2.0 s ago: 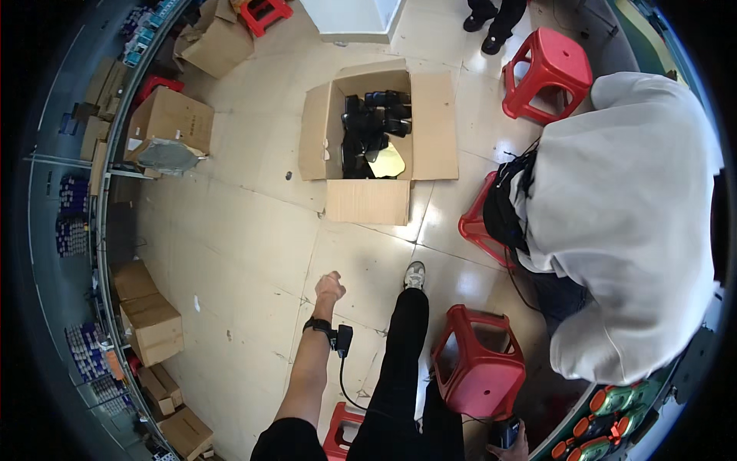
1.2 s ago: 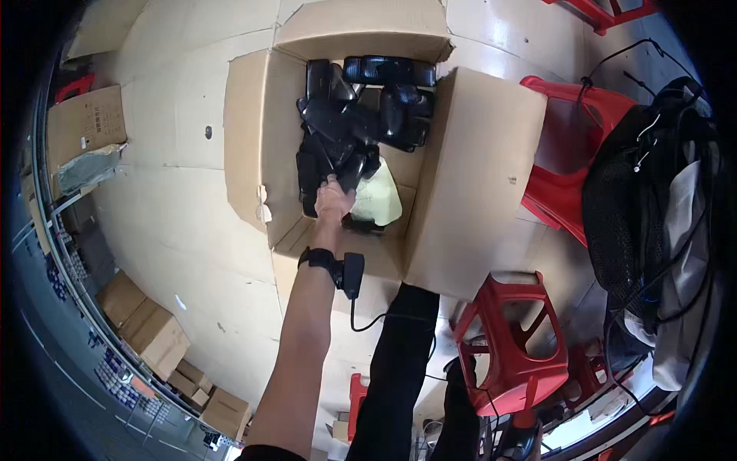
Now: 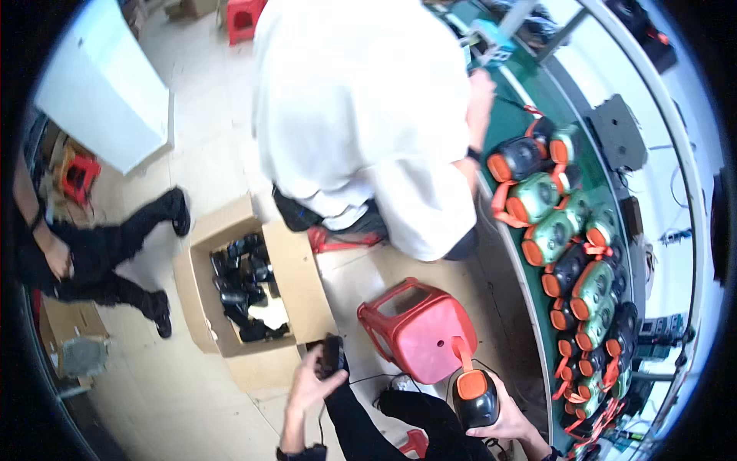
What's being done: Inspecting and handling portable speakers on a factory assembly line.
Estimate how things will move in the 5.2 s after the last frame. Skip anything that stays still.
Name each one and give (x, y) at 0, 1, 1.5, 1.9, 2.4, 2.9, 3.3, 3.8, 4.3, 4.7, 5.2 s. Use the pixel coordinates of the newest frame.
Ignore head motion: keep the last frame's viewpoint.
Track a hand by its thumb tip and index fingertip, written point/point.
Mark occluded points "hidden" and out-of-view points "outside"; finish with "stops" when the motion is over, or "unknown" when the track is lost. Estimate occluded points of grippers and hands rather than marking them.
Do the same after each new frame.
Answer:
black speaker with orange strap: (476, 399) (604, 450) (619, 443) (625, 440) (620, 446) (615, 456) hidden hidden hidden hidden hidden
black mesh speaker grille: (332, 356) (612, 450) (629, 442) (639, 440) (633, 450) hidden hidden hidden hidden hidden hidden
left hand: (344, 373)/(325, 346) outside/(630, 428) outside/(646, 426) unknown
right hand: (466, 434)/(486, 374) outside/(601, 428) outside/(617, 423) outside/(615, 422) outside/(605, 431) outside/(607, 428) unknown

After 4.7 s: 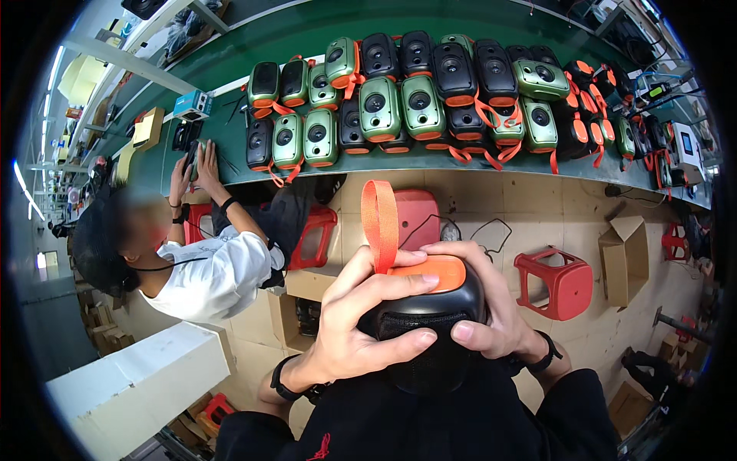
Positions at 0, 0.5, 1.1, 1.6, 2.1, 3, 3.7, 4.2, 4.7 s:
black speaker with orange strap: (428, 313) (436, 319) (426, 315) (423, 314) (424, 321) (456, 279) (410, 242) (404, 271) (403, 283)
black mesh speaker grille: (427, 348) (436, 358) (431, 348) (428, 346) (424, 357) (473, 300) (397, 279) (403, 305) (405, 316)
left hand: (430, 333)/(431, 277) (397, 335)/(421, 291) (401, 322)/(416, 286) (402, 319)/(406, 296) (406, 362)/(399, 326) (409, 340)/(397, 253) (375, 270)/(336, 200) (382, 305)/(349, 215) (381, 312)/(344, 245)
right hand: (443, 335)/(434, 248) (474, 335)/(434, 251) (455, 334)/(431, 249) (450, 313)/(430, 252) (440, 359)/(424, 270) (534, 274)/(494, 201) (443, 297)/(468, 215) (450, 312)/(454, 233) (443, 306)/(452, 227)

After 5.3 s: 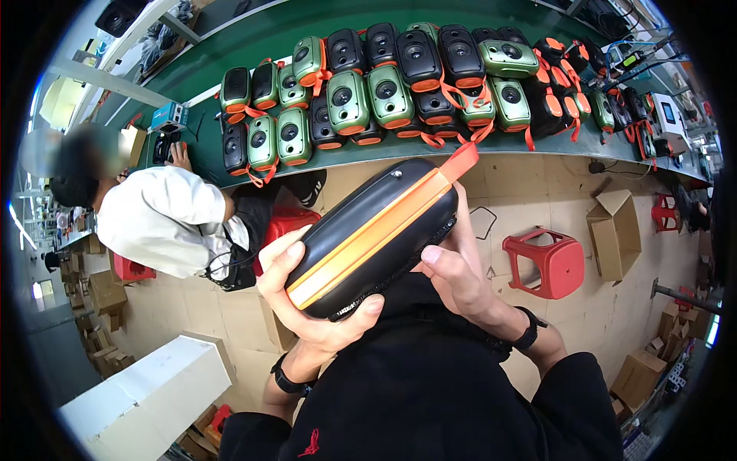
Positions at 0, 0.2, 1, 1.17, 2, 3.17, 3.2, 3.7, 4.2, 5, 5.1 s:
black speaker with orange strap: (373, 239) (370, 234) (356, 231) (362, 243) (415, 299) (396, 291) (395, 293) (400, 308) (397, 301) (397, 284) (398, 285)
black mesh speaker grille: (391, 279) (389, 275) (367, 260) (371, 276) (428, 331) (408, 328) (408, 330) (406, 350) (406, 332) (402, 318) (404, 318)
left hand: (386, 299)/(289, 245) (387, 298)/(282, 240) (330, 279)/(272, 218) (321, 289)/(276, 220) (383, 360)/(369, 270) (401, 342)/(365, 237) (400, 344)/(364, 239) (408, 355)/(370, 273) (418, 340)/(372, 275) (408, 323)/(370, 238) (407, 319)/(370, 238)
right hand: (424, 251)/(428, 175) (418, 254)/(429, 166) (411, 244)/(419, 155) (416, 264)/(419, 158) (469, 321)/(451, 237) (429, 320)/(419, 229) (428, 320)/(419, 230) (440, 330)/(415, 246) (435, 319)/(402, 253) (426, 304)/(413, 231) (426, 304)/(417, 231)

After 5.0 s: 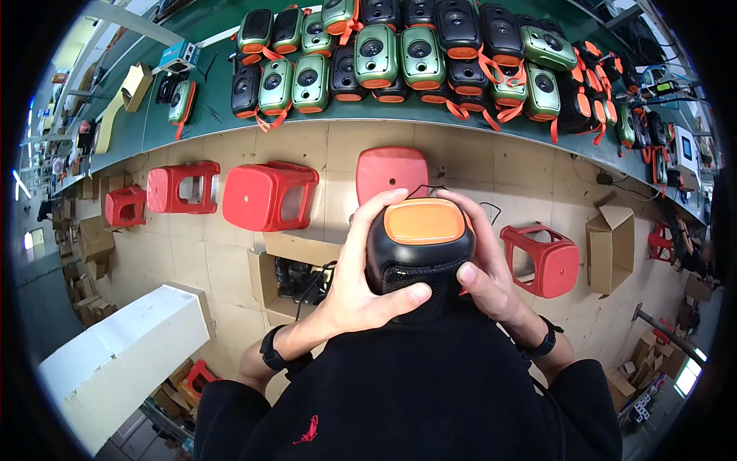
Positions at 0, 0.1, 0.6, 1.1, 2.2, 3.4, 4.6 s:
black speaker with orange strap: (420, 248) (421, 249) (464, 163) (475, 189) (452, 225) (440, 206) (462, 204)
black mesh speaker grille: (421, 288) (422, 288) (435, 210) (443, 236) (437, 279) (428, 257) (428, 252)
left hand: (427, 294)/(396, 190) (427, 290)/(395, 191) (446, 226)/(414, 87) (449, 240)/(431, 106) (459, 296)/(436, 144) (431, 243)/(394, 131) (437, 258)/(410, 126)
right hand: (453, 275)/(444, 191) (453, 275)/(447, 192) (437, 249)/(509, 100) (434, 275)/(522, 133) (458, 306)/(496, 152) (436, 275)/(476, 157) (456, 272)/(502, 168)

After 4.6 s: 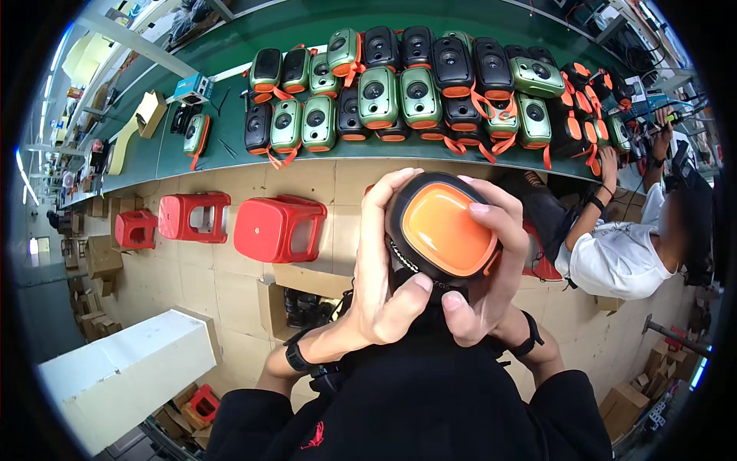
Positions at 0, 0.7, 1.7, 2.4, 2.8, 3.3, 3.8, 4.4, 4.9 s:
black speaker with orange strap: (443, 234) (429, 246) (419, 290) (431, 281) (441, 287) (443, 294) (439, 295) (438, 285) (456, 269)
black mesh speaker grille: (417, 274) (421, 289) (410, 325) (419, 290) (429, 289) (431, 295) (428, 319) (433, 320) (473, 299)
left hand: (424, 279)/(401, 172) (431, 285)/(408, 181) (404, 317)/(392, 261) (431, 295)/(425, 253) (441, 288)/(438, 250) (442, 289)/(440, 256) (431, 306)/(445, 247) (433, 307)/(435, 233) (431, 334)/(420, 220)
right hand: (441, 290)/(472, 203) (432, 295)/(450, 204) (419, 342)/(433, 242) (416, 304)/(444, 226) (425, 296)/(453, 232) (426, 300)/(456, 238) (437, 318)/(459, 242) (452, 310)/(458, 241) (518, 287)/(506, 215)

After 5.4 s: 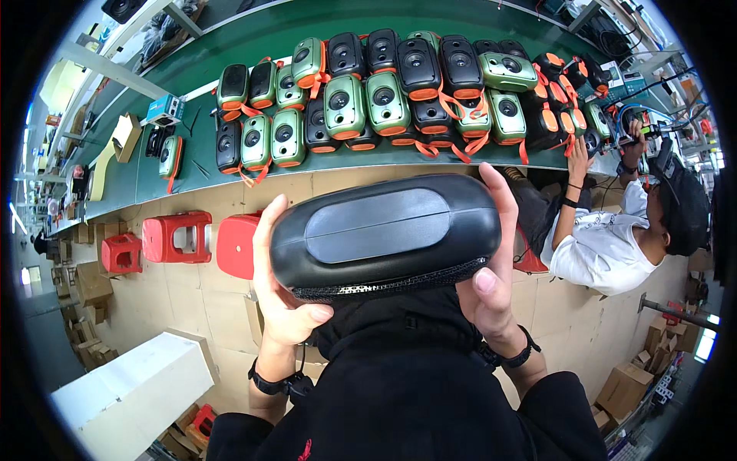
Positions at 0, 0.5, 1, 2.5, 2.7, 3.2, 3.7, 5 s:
black speaker with orange strap: (386, 237) (383, 253) (402, 211) (396, 195) (395, 195) (401, 190) (409, 177) (398, 238)
black mesh speaker grille: (389, 285) (395, 319) (400, 260) (415, 256) (413, 258) (408, 250) (413, 234) (410, 280)
left hand: (338, 311)/(273, 200) (356, 338)/(250, 229) (396, 261)/(296, 159) (384, 266)/(266, 174) (386, 268)/(259, 177) (387, 258)/(269, 161) (373, 245)/(314, 161) (361, 296)/(314, 175)
right hand: (484, 273)/(479, 168) (476, 288)/(463, 166) (469, 257)/(490, 165) (461, 239)/(477, 150) (458, 239)/(478, 148) (454, 235)/(489, 145) (454, 226)/(507, 150) (501, 265)/(483, 164)

